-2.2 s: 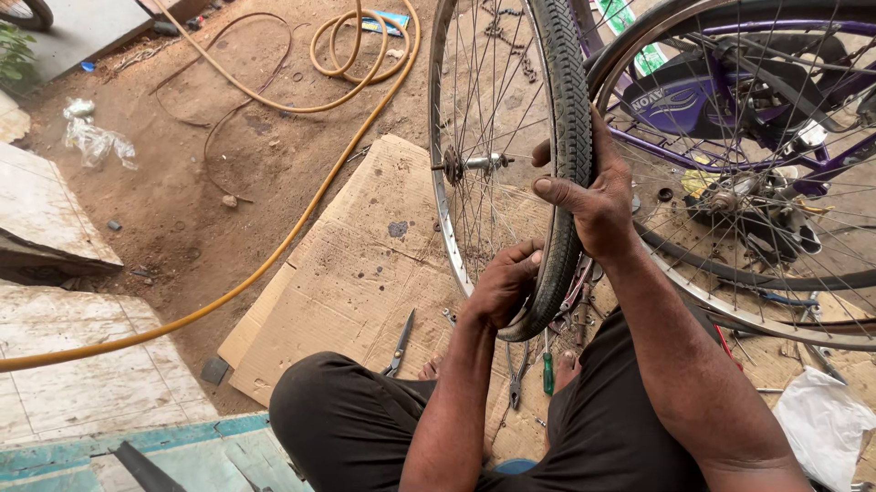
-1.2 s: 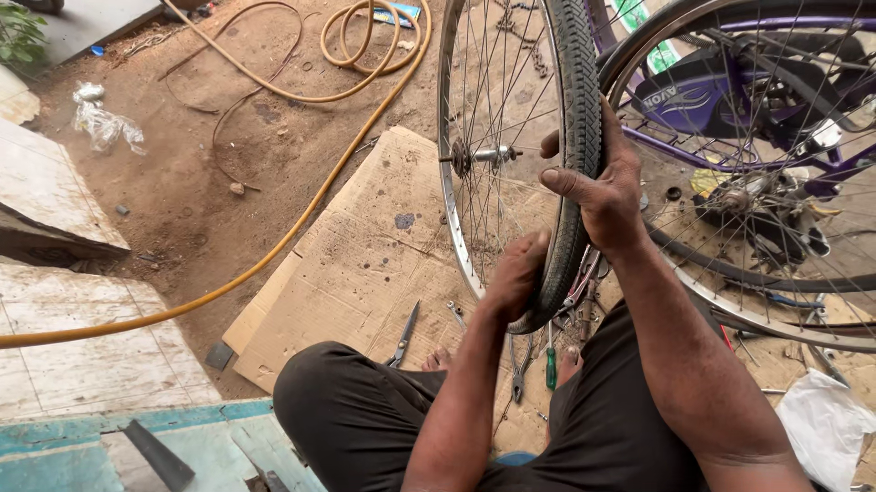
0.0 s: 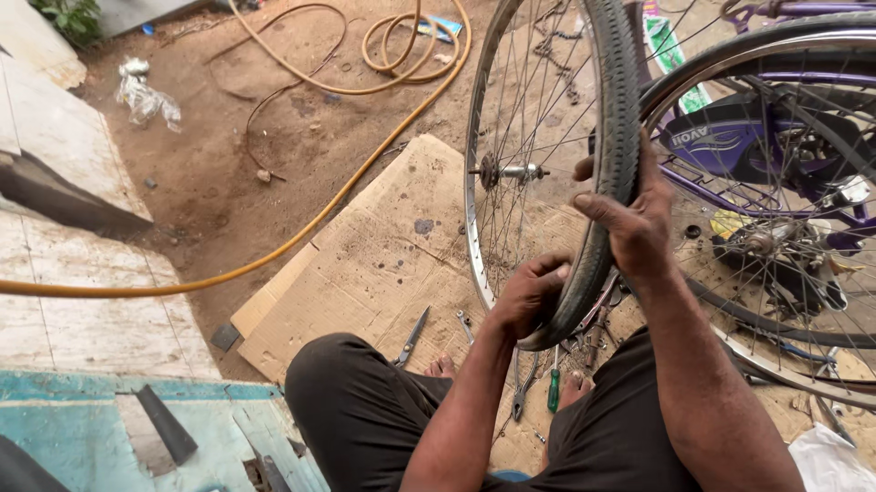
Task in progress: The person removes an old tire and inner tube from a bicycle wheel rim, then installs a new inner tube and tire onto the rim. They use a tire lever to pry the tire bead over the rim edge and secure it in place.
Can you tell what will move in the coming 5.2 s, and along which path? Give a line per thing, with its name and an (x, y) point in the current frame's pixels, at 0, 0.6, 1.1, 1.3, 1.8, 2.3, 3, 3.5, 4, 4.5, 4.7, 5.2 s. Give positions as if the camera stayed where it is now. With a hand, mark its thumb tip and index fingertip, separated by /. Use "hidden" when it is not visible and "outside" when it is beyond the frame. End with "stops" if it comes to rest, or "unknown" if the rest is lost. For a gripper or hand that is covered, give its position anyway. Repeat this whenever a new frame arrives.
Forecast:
spoked bicycle wheel with black tire: (542, 169) (532, 178) (530, 180) (531, 180) (529, 182) (523, 178) (522, 183) (528, 188) stops
left hand: (570, 260)/(576, 266) (558, 257)/(566, 282) (555, 267)/(571, 274) (554, 269)/(566, 272) (554, 269)/(568, 278) (555, 267)/(572, 274) (553, 269)/(565, 274) (548, 276)/(561, 276) (549, 270)/(549, 295) (547, 276)/(556, 281) stops
right hand: (580, 195)/(618, 119) (560, 209)/(602, 129) (559, 208)/(604, 127) (559, 208)/(604, 126) (555, 210)/(599, 128) (554, 207)/(594, 127) (552, 212)/(597, 130) (555, 218)/(594, 141) (553, 225)/(607, 143) (553, 227)/(605, 142) (552, 228)/(601, 144) (549, 231)/(599, 147)

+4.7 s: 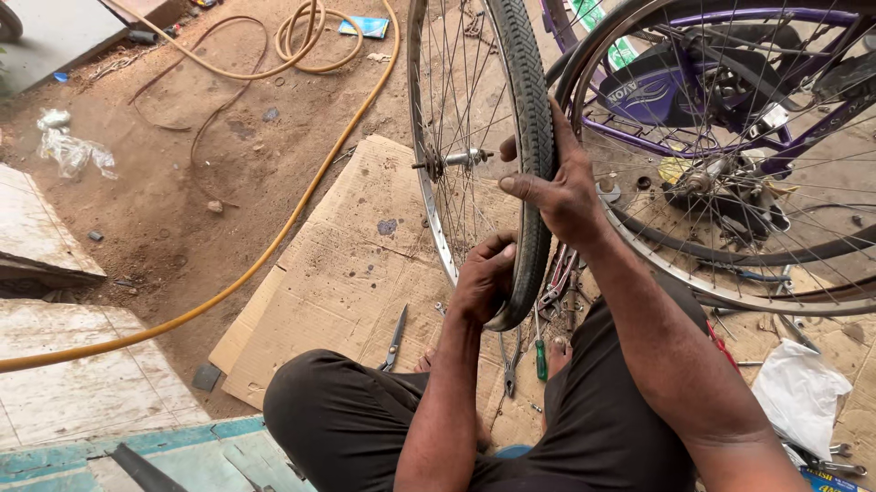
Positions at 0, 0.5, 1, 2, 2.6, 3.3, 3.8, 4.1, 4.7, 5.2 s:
spoked bicycle wheel with black tire: (476, 156) (475, 158) (472, 157) (476, 157) (473, 157) (476, 173) (485, 211) (483, 226) (480, 194) (486, 195)
left hand: (514, 240)/(520, 243) (514, 241)/(522, 244) (506, 243)/(521, 237) (508, 241)/(523, 241) (509, 240)/(522, 241) (514, 248)/(528, 253) (530, 271)/(541, 282) (525, 286)/(537, 295) (480, 280)/(485, 285) (524, 282)/(530, 297)
right hand: (502, 183)/(533, 92) (500, 186)/(532, 95) (493, 186)/(528, 95) (498, 183)/(533, 94) (496, 187)/(530, 95) (510, 205)/(538, 115) (530, 243)/(552, 159) (526, 268)/(547, 184) (504, 240)/(538, 148) (511, 246)/(546, 154)

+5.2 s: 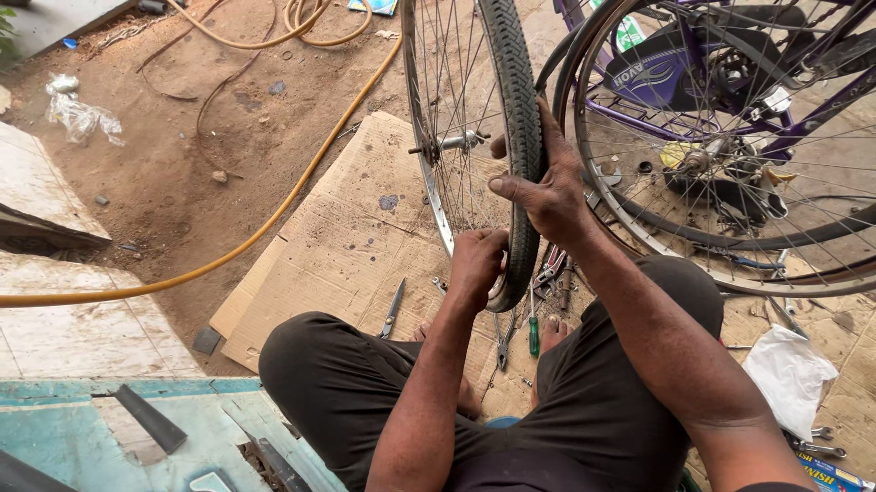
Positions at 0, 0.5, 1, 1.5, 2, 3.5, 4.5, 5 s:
spoked bicycle wheel with black tire: (472, 141) (476, 150) (489, 183) (472, 192) (463, 142) (381, 86) (397, 116) (410, 97)
left hand: (508, 234)/(513, 249) (505, 243)/(510, 249) (514, 271)/(515, 278) (455, 231)/(461, 251) (566, 149)/(547, 157) (375, 85)/(348, 65) (346, 91)/(314, 106) (286, 82)/(258, 64)
right hand: (492, 185)/(528, 95) (496, 196)/(533, 107) (513, 230)/(548, 148) (526, 201)/(502, 188) (590, 133)/(537, 144) (514, 221)/(505, 216) (417, 59)/(441, 33) outside

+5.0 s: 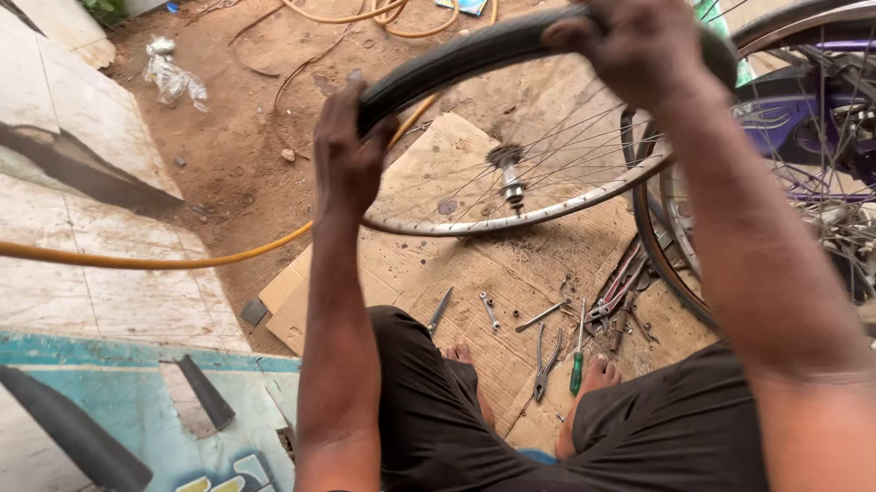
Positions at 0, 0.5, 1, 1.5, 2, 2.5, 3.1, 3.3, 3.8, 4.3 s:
spoked bicycle wheel with black tire: (527, 144) (547, 116) (544, 122) (532, 157) (462, 150) (472, 140) (492, 175) (511, 203) (560, 164) (533, 106)
left hand: (401, 111)/(375, 88) (440, 76)/(413, 57) (443, 93)/(408, 89) (386, 137)/(376, 140) (439, 83)/(375, 91) (431, 74)/(389, 43) (478, 120)/(425, 106) (528, 164)/(479, 159) (537, 111)/(500, 71) (514, 7)/outside
right hand: (544, 36)/(584, 37) (510, 45)/(528, 15) (471, 75)/(530, 37) (503, 97)/(553, 73) (546, 67)/(566, 69) (547, 69)/(566, 35) (711, 86)/(666, 102) (789, 112)/(722, 139) (585, 75)/(613, 62) unknown

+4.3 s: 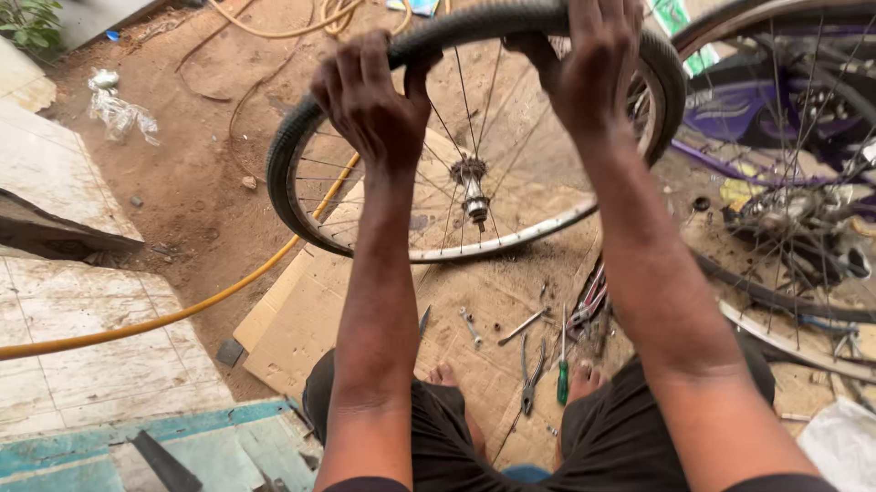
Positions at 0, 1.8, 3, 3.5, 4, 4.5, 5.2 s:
spoked bicycle wheel with black tire: (471, 148) (445, 184) (468, 211) (441, 173) (454, 205) (440, 221) (413, 194)
left hand: (434, 43)/(382, 31) (423, 83)/(366, 63) (217, 175)/(248, 179) (401, 83)/(350, 74) (413, 120)/(356, 142) (360, 190)/(319, 170) (389, 139)/(331, 105)

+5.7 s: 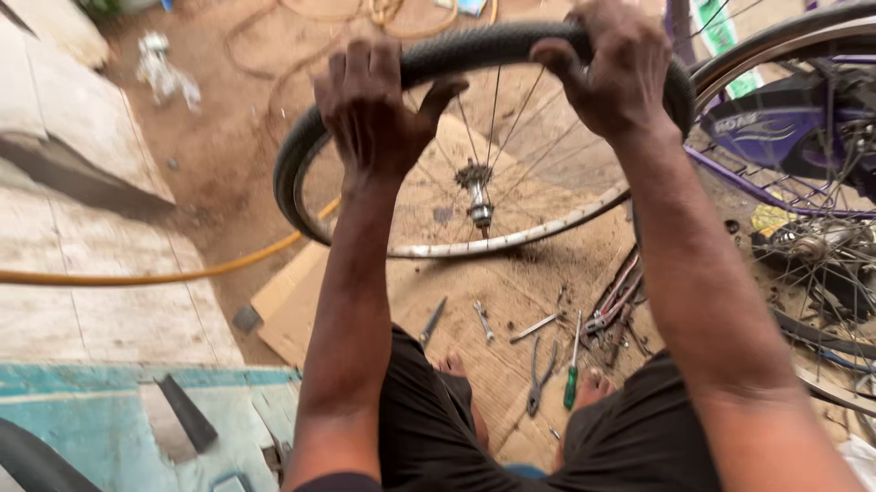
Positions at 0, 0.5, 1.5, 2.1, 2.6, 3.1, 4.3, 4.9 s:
spoked bicycle wheel with black tire: (478, 153) (495, 204) (497, 192) (508, 165) (509, 194) (527, 232) (475, 213) (468, 206)
left hand: (458, 88)/(391, 59) (464, 122)/(406, 126) (487, 130)/(442, 108) (490, 96)/(431, 78) (460, 103)/(401, 114) (348, 187)/(329, 176) (484, 158)/(413, 131) unknown
right hand: (545, 67)/(585, 48) (650, 60)/(612, 94) (586, 118)/(599, 78) (588, 72)/(621, 61) (620, 51)/(614, 83) (701, 121)/(681, 150) (613, 153)/(613, 132) (645, 160)/(641, 148)

